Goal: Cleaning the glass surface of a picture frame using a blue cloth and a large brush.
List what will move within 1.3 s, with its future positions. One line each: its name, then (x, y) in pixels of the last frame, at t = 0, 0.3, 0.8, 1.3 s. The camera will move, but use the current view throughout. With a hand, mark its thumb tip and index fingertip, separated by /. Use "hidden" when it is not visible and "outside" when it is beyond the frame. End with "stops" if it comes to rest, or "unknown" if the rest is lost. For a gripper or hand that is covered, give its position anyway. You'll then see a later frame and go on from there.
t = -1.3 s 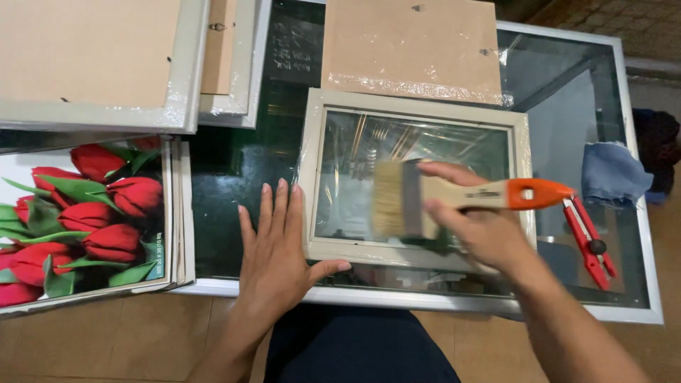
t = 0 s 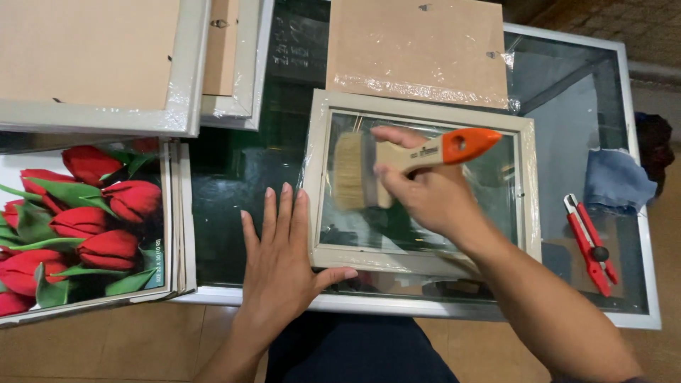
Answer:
large wooden paintbrush with orange handle tip: (408, 159) (584, 165) (593, 153) (400, 110)
right hand: (387, 169)/(377, 137) (554, 175)/(544, 145) (567, 153)/(563, 129) (375, 116)/(369, 89)

